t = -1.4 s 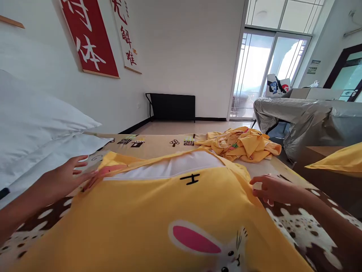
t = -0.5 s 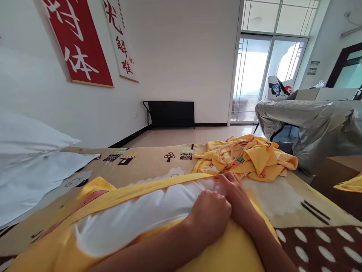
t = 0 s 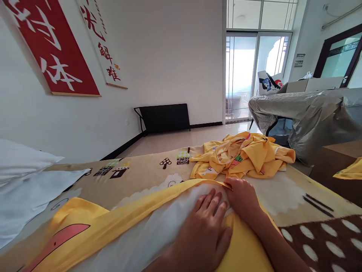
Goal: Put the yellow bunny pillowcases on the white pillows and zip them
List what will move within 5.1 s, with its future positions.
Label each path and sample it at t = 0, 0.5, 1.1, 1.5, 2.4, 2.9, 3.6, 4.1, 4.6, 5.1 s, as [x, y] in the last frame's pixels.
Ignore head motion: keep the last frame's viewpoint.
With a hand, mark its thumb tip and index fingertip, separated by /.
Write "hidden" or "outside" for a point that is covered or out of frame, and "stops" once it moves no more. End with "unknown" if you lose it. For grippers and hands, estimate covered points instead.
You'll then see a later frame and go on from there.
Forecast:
yellow bunny pillowcase: [240, 249] [164, 223] [231, 251] [229, 251] [226, 254] [228, 253] [227, 254] stops
white pillow: [156, 230] outside hidden hidden [203, 236] [205, 234] [209, 235] [209, 235] [208, 236] [206, 237]
left hand: [231, 230]/[231, 210] [260, 248]/[252, 254] unknown
right hand: [227, 185]/[226, 191] [253, 198]/[243, 191] [235, 186]/[229, 181] [234, 189]/[226, 185] [233, 189]/[224, 181] stops

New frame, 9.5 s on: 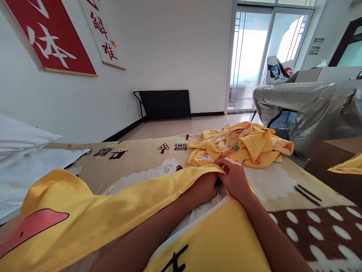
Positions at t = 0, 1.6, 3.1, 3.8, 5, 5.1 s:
white pillow: [191, 217] hidden [192, 225] stops

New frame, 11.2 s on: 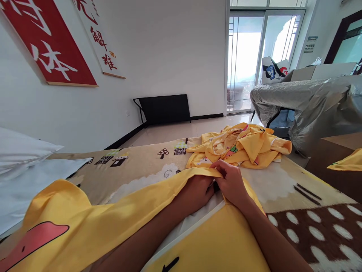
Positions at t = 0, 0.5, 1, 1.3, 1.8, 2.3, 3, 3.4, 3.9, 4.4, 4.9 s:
white pillow: [186, 224] [185, 224] [186, 223] [186, 223] [187, 222] [187, 220] [190, 232] [181, 234] [188, 230] [188, 220] [187, 225]
left hand: [213, 185]/[217, 183] [214, 185]/[219, 179] [214, 184]/[217, 183] [213, 184]/[218, 182] [214, 184]/[217, 184] [214, 183]/[217, 184] [215, 198]/[218, 198] [218, 194]/[219, 197] [205, 185]/[205, 178] [199, 182]/[202, 179] [214, 188]/[217, 190]
right hand: [217, 177]/[210, 173] [216, 176]/[211, 174] [217, 177]/[211, 172] [217, 176]/[211, 173] [218, 176]/[211, 173] [219, 176]/[212, 172] [224, 175]/[215, 169] [218, 179]/[214, 173] stops

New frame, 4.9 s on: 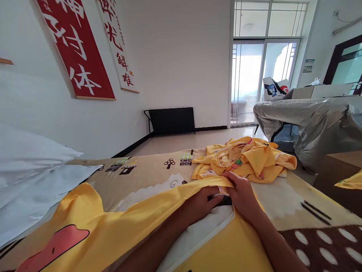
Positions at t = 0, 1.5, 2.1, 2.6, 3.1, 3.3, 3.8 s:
white pillow: [198, 232] [196, 232] [193, 236] [194, 244] [198, 242] stops
left hand: [223, 197]/[226, 200] [223, 193]/[224, 200] [225, 208]/[220, 217] [223, 219]/[225, 219] [231, 207]/[234, 197] [228, 205]/[230, 192] [227, 207]/[231, 198]
right hand: [229, 188]/[219, 181] [228, 187]/[220, 182] [230, 187]/[224, 181] [225, 181]/[224, 181] [238, 192]/[229, 191] [233, 191]/[223, 186] [224, 193]/[220, 184]

